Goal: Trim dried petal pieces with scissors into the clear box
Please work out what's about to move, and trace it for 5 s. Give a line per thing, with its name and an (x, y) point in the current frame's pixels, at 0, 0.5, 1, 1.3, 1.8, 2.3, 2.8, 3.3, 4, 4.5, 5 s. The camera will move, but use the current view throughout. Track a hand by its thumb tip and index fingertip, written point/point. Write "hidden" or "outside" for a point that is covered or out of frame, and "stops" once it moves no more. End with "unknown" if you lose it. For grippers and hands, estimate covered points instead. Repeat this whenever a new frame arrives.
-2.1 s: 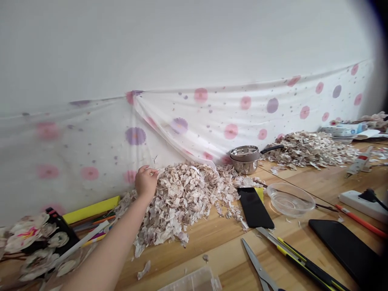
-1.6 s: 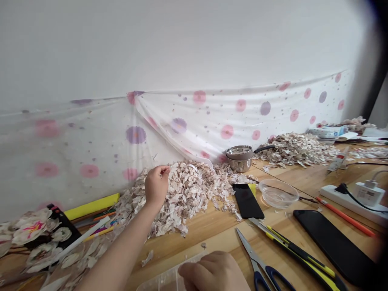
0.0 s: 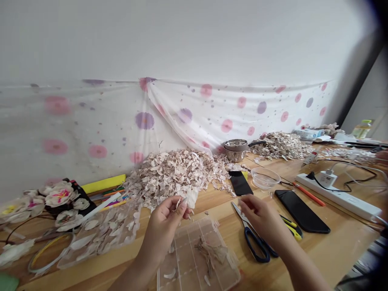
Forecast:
blue-handled scissors: (249, 228) (249, 224) (220, 239) (201, 250) (189, 253) (189, 251) (189, 251) (190, 252) (191, 252) (195, 253) (204, 254)
translucent dried petal piece: (190, 198) (177, 193) (178, 199) (178, 199) (183, 202) stops
left hand: (188, 201)/(186, 203) (172, 197)/(172, 200) (169, 206)/(169, 200) (168, 207)/(167, 203) (174, 215)/(173, 213) (176, 214)/(174, 214) (173, 214)/(172, 212) (174, 213)/(172, 210) (173, 214)/(171, 212) (173, 213)/(171, 211) (176, 214)/(174, 210)
right hand: (236, 203)/(238, 211) (253, 234)/(258, 237) (222, 287)/(202, 247) outside/(181, 268) (168, 285)/(170, 273) (173, 275)/(175, 276) (169, 273)/(178, 278) (170, 270)/(179, 276) (173, 267)/(183, 275) (173, 272)/(192, 278) (188, 270)/(207, 282)

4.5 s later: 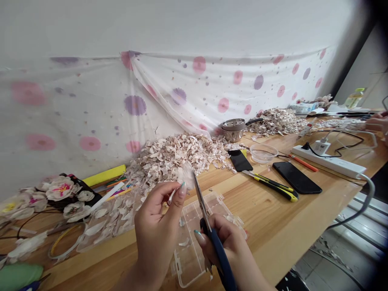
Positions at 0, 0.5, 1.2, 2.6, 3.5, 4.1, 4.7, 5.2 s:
blue-handled scissors: (207, 221) (215, 222) (217, 225) hidden (225, 221) (233, 224) (237, 226) (231, 226)
translucent dried petal piece: (186, 177) (188, 178) (198, 189) (203, 194) (200, 194) (201, 195) (201, 196) (197, 209)
left hand: (183, 188)/(180, 187) (186, 189)/(182, 187) (192, 196)/(186, 194) (201, 199)/(197, 198) (198, 199)/(194, 197) (196, 200)/(194, 198) (198, 200)/(194, 200) (195, 209)/(192, 211)
right hand: (190, 237)/(207, 241) (203, 235)/(220, 242) (222, 248)/(202, 255) unknown

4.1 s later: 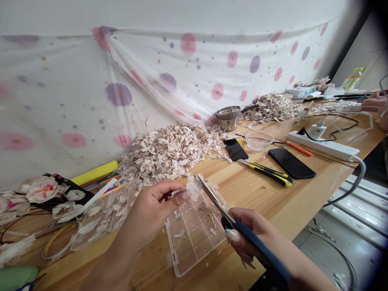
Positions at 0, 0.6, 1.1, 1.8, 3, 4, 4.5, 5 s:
blue-handled scissors: (227, 216) (231, 217) (225, 218) (219, 207) (223, 194) (197, 221) stops
translucent dried petal piece: (193, 188) (192, 189) (190, 202) (189, 228) (185, 179) (179, 177) stops
left hand: (188, 193)/(186, 191) (189, 193)/(185, 194) (187, 202)/(185, 205) (186, 226)/(187, 210) (185, 188)/(187, 206) (180, 190)/(183, 205) (181, 189)/(185, 202) (180, 189)/(184, 201)
right hand: (224, 235)/(233, 237) (228, 237)/(240, 238) (232, 224)/(229, 249) (197, 224)/(200, 220) (209, 208)/(204, 214) (185, 240)/(184, 249) (184, 237)/(181, 238) (185, 237)/(186, 243)

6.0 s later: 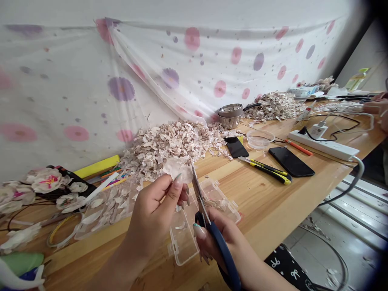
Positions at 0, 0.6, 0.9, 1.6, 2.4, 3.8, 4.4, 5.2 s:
blue-handled scissors: (204, 213) (206, 215) (208, 214) (213, 214) (203, 226) (211, 210) (211, 211) (240, 194)
translucent dried petal piece: (178, 170) (177, 170) (176, 170) (176, 171) (179, 168) (191, 176) (190, 175) (206, 207)
left hand: (181, 180)/(184, 198) (181, 179)/(183, 196) (180, 180)/(181, 198) (179, 181)/(179, 196) (180, 178)/(177, 183) (193, 187)/(189, 196) (192, 186)/(187, 196) (201, 213)/(196, 224)
right hand: (194, 230)/(199, 234) (196, 228)/(205, 234) (197, 229)/(210, 234) (201, 236)/(220, 235) (203, 244)/(194, 239) (207, 224)/(206, 227) (203, 226)/(207, 228) (214, 205)/(222, 201)

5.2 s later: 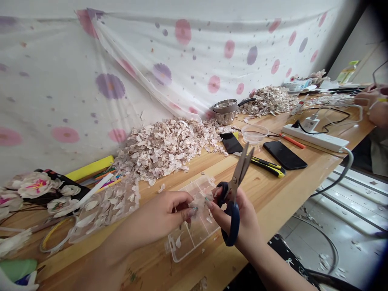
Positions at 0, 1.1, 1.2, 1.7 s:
blue-handled scissors: (233, 189) (210, 220) (207, 216) (206, 205)
translucent dried petal piece: (201, 204) (179, 170) (183, 170) (195, 175)
left hand: (196, 210)/(191, 220) (176, 175)/(175, 174) (179, 176)/(178, 174) (188, 181)/(187, 179)
right hand: (208, 201)/(216, 197) (210, 250)/(214, 242) (203, 247)/(210, 237) (211, 225)/(206, 226)

